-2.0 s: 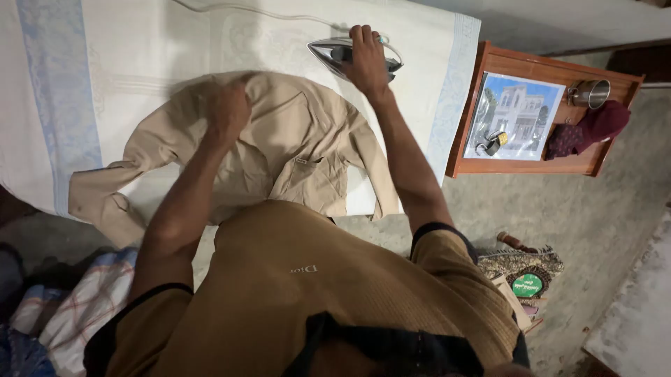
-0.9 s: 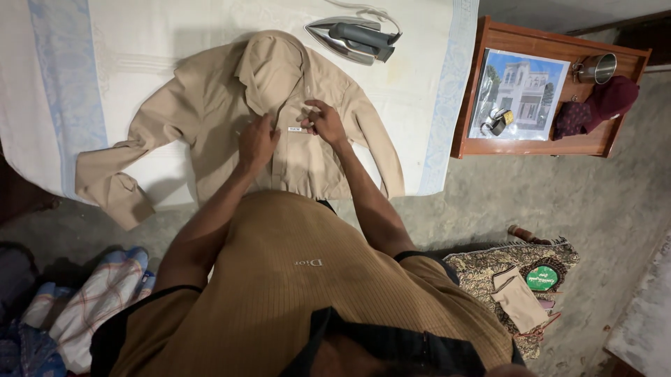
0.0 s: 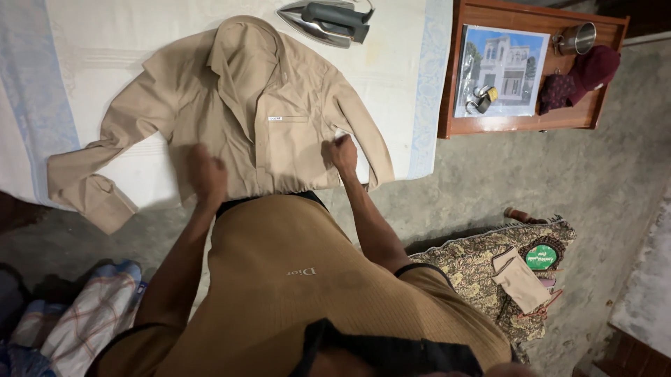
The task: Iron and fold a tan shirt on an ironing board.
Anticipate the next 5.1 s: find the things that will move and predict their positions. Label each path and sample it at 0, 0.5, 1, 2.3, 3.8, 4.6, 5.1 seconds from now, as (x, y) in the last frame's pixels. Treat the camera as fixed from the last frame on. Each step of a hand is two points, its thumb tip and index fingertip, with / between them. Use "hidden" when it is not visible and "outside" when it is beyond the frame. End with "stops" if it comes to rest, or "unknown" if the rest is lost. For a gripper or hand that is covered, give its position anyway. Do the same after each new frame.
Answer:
tan long-sleeved shirt: (252, 115) (258, 124) (262, 130) (260, 132) (247, 106) (253, 120) (252, 121)
grey corded clothes iron: (327, 22) (327, 22) (327, 22) (327, 22) (325, 26) (315, 110) (300, 150)
left hand: (217, 158)/(206, 146) (199, 193)/(188, 197) (206, 210)/(205, 207) (194, 184)/(191, 186) (285, 96)/(267, 71) (248, 81)/(247, 76) (250, 79)/(248, 77)
right hand: (326, 142)/(338, 143) (331, 175)/(342, 169) (339, 177)/(342, 180) (335, 166)/(342, 169) (317, 14)/outside (306, 94)/(322, 87) (293, 139)/(309, 138)

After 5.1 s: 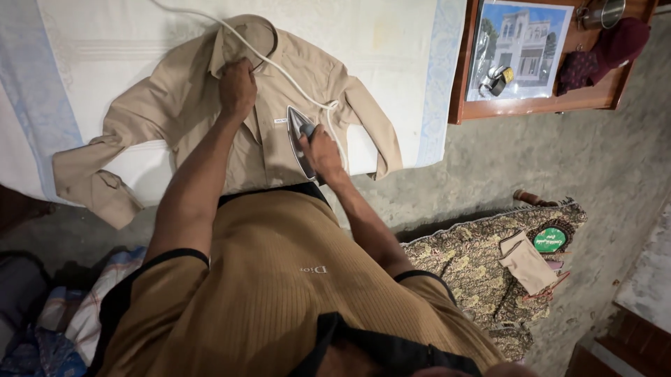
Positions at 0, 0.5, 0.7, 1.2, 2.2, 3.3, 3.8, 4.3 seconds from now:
grey corded clothes iron: (307, 141) (309, 131) (313, 136) (319, 130) (319, 88) (292, 101) (293, 123) (270, 128)
left hand: (253, 73)/(251, 70) (302, 80)/(287, 20) (315, 64)/(321, 11) (324, 48)/(321, 46) (278, 48)/(272, 32) (262, 63)/(253, 33) (256, 57)/(257, 48) (262, 48)/(261, 49)
right hand: (301, 137)/(317, 134) (306, 126)/(319, 131) (313, 131)/(323, 137) (319, 125)/(329, 131) (319, 72)/(331, 79) (288, 90)/(302, 89) (292, 119)/(306, 115) (264, 126)/(281, 124)

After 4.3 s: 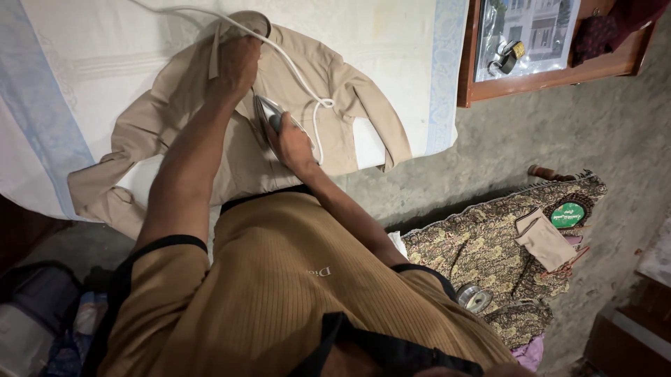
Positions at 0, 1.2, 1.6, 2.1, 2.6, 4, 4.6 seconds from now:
grey corded clothes iron: (274, 126) (290, 119) (292, 123) (289, 139) (280, 111) stops
left hand: (259, 44)/(258, 45) (261, 142)/(264, 137) (254, 163)/(254, 162) (261, 160)/(263, 157) (250, 161)/(256, 158) (195, 56)/(176, 36) (192, 68)/(189, 57)
right hand: (267, 125)/(284, 121) (285, 112)/(300, 113) (287, 110)/(302, 111) (285, 131)/(300, 130) (272, 92)/(289, 93) (266, 101)/(284, 103) (267, 100)/(285, 103)

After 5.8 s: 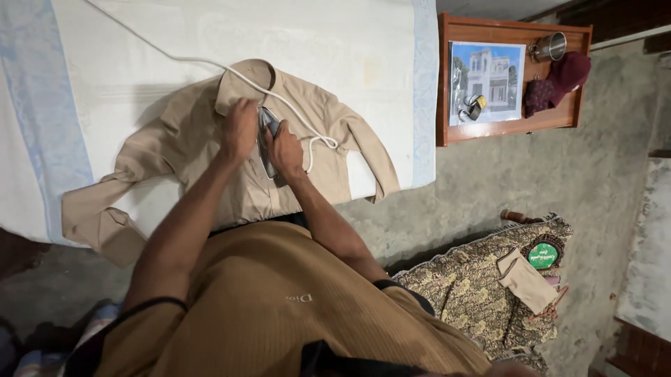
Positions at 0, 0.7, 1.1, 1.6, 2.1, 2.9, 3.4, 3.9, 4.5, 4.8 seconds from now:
grey corded clothes iron: (273, 139) (274, 137) (273, 136) (275, 149) (278, 154) (275, 139) (281, 146) (283, 147) (273, 137) (276, 149)
left hand: (254, 114)/(257, 105) (257, 89)/(256, 75) (256, 86)/(256, 74) (259, 93)/(254, 75) (261, 93)/(255, 74) (259, 92)/(258, 80) (261, 84)/(259, 78) (261, 82)/(263, 82) (257, 91)/(259, 84) (258, 93)/(259, 84)
right hand: (265, 128)/(281, 131) (267, 129)/(283, 132) (268, 129)/(284, 133) (272, 144)/(286, 146) (273, 152)/(289, 151) (272, 136)/(288, 137) (276, 140)/(291, 145) (277, 142)/(293, 146) (269, 132)/(285, 133) (271, 142)/(286, 145)

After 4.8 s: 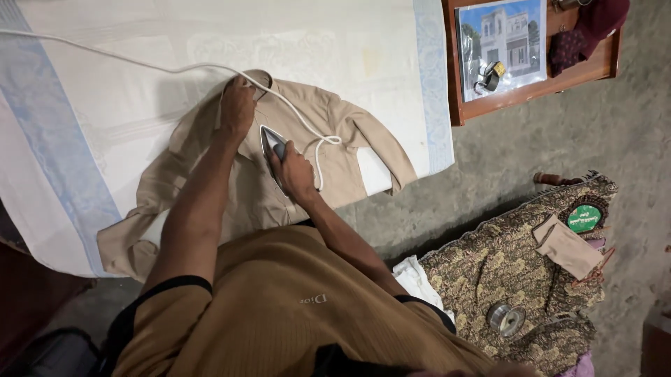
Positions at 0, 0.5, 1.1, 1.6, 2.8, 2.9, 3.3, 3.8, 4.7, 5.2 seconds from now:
grey corded clothes iron: (278, 156) (279, 159) (281, 164) (282, 156) (275, 146) (278, 150) (289, 173) (275, 146) (298, 156) (303, 145)
left hand: (254, 100)/(254, 90) (253, 99)/(256, 87) (255, 100)/(256, 95) (256, 104)/(256, 96) (252, 95)/(252, 93) (251, 95)/(254, 89) (249, 101)/(252, 97) (251, 99)/(252, 98) (246, 97)/(248, 80) (253, 107)/(245, 76)
right hand: (271, 150)/(288, 150) (272, 157)/(289, 156) (273, 159)/(290, 158) (273, 156)/(290, 156) (267, 143)/(283, 143) (270, 147)/(287, 148) (282, 174)/(297, 172) (267, 142)/(284, 143) (292, 152)/(306, 148) (297, 138)/(310, 132)

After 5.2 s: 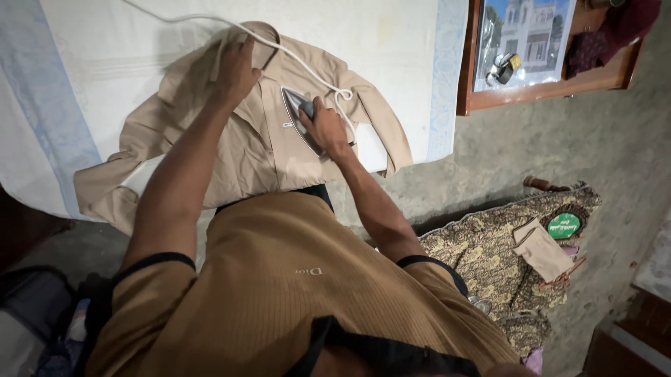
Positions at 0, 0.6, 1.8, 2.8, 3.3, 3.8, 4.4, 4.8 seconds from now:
grey corded clothes iron: (305, 117) (352, 45) (346, 39) stops
left hand: (256, 69)/(251, 34) (251, 45)/outside (248, 104)/(244, 93) (254, 108)/(253, 105) (253, 109)/(255, 107) (255, 112)/(253, 114) (261, 109)/(261, 108) (264, 109)/(263, 107)
right hand: (301, 109)/(316, 104) (347, 44)/(358, 29) (275, 95)/(274, 95) (257, 115)/(264, 113) (257, 108)/(259, 107) (263, 111)/(264, 109) (268, 115)/(268, 112) (280, 107)/(282, 103)

